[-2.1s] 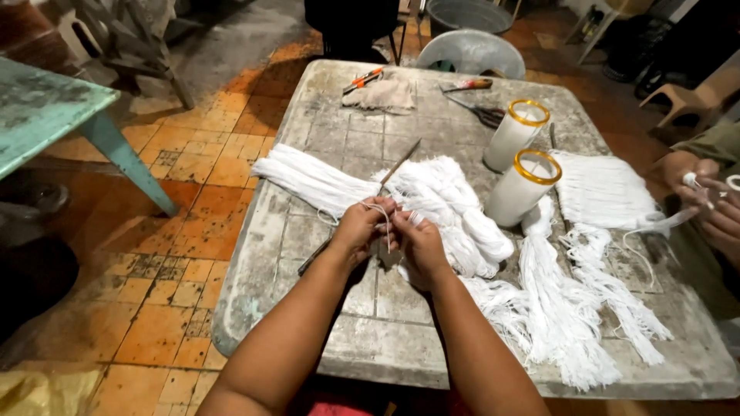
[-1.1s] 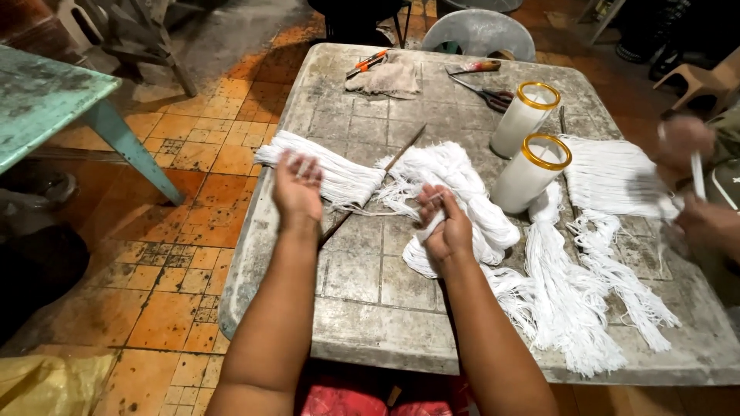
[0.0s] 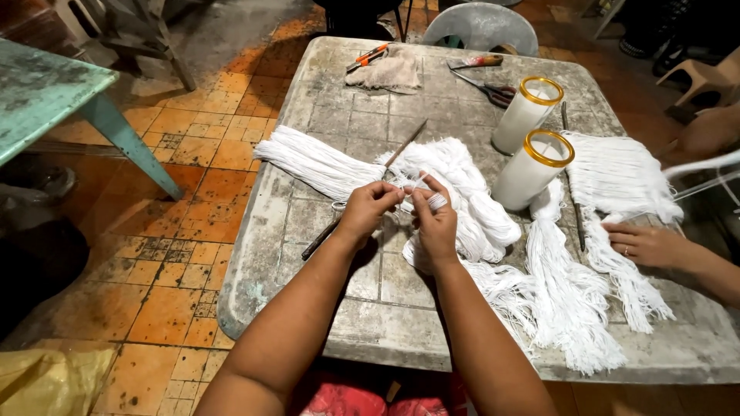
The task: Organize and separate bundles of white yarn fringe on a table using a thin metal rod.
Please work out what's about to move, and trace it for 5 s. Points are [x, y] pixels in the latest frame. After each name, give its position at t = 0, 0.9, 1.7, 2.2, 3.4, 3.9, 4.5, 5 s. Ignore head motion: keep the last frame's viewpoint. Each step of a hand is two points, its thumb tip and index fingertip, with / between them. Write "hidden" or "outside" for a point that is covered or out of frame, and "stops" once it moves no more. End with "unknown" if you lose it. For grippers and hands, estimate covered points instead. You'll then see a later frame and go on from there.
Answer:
small hank of white yarn strands: [425, 203] [425, 206] [438, 216] [429, 207] [420, 237] [420, 238] [418, 239] [452, 211]
left hand: [405, 192]/[403, 190] [409, 197]/[409, 196] [99, 161]/[95, 161] [399, 167]/[399, 165] [302, 275]/[299, 271] [339, 269]/[329, 270] [327, 292]/[325, 292] [286, 207]/[275, 195]
right hand: [418, 191]/[415, 186] [415, 196]/[416, 193] [466, 185]/[465, 174] [406, 210]/[406, 201] [444, 191]/[445, 195] [446, 191]/[445, 195] [440, 190]/[437, 193] [437, 189]/[440, 190]

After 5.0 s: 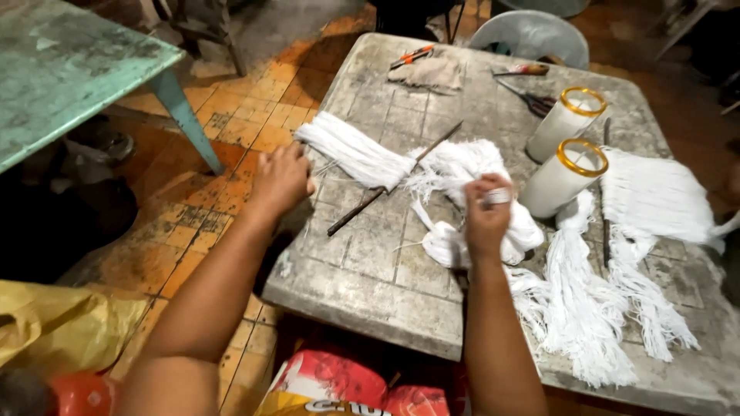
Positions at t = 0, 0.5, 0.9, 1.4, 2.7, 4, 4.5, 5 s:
small hank of white yarn strands: [476, 210] [448, 202] [443, 199] [442, 204] [451, 202] [471, 203] [435, 213] [441, 226]
left hand: [315, 188]/[306, 175] [441, 194]/[442, 189] [429, 188]/[428, 185] [429, 186]/[426, 184] [435, 194]/[433, 189] [406, 173]/[405, 174] [414, 188]/[413, 183] [417, 196]/[414, 197]
right hand: [464, 186]/[467, 188] [433, 195]/[442, 192] [448, 184]/[445, 187] [432, 193]/[433, 195] [460, 189]/[453, 190] [453, 189]/[476, 169] [450, 184]/[427, 190] [460, 186]/[456, 198]

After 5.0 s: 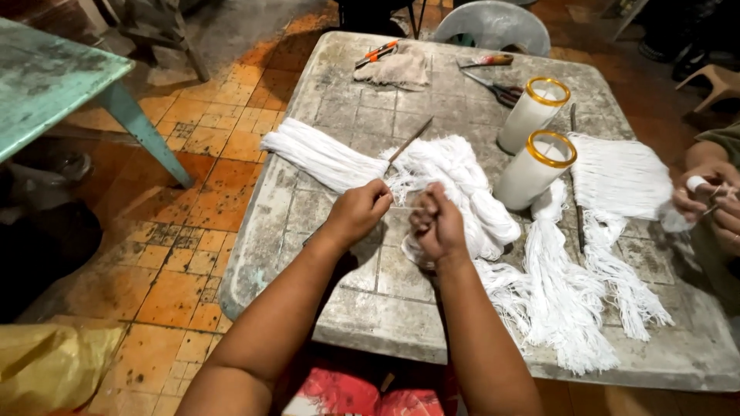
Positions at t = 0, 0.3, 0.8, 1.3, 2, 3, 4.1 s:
small hank of white yarn strands: [420, 224] [430, 227] [426, 225] [424, 225] [431, 222] [429, 209] [434, 207]
left hand: [393, 197]/[389, 198] [352, 246]/[345, 247] [319, 255]/[318, 250] [335, 254]/[328, 253] [322, 249]/[317, 244] [411, 200]/[410, 198] [414, 200]/[412, 194]
right hand: [435, 182]/[432, 195] [456, 185]/[452, 193] [456, 183]/[452, 191] [452, 183]/[447, 189] [459, 177]/[457, 181] [413, 196]/[417, 195] [425, 201]/[423, 200]

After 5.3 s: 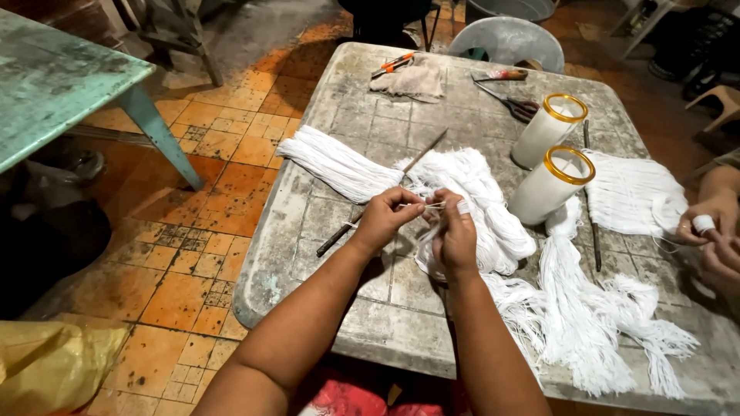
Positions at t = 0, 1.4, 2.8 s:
thin metal rod with white yarn fringe: [368, 179] [368, 179] [332, 221]
small hank of white yarn strands: [437, 217] [434, 214] [467, 200]
left hand: [425, 208]/[422, 200] [431, 214]/[447, 194] [290, 240]/[300, 228]
right hand: [453, 197]/[439, 193] [423, 219]/[424, 220] [448, 203]/[470, 182]

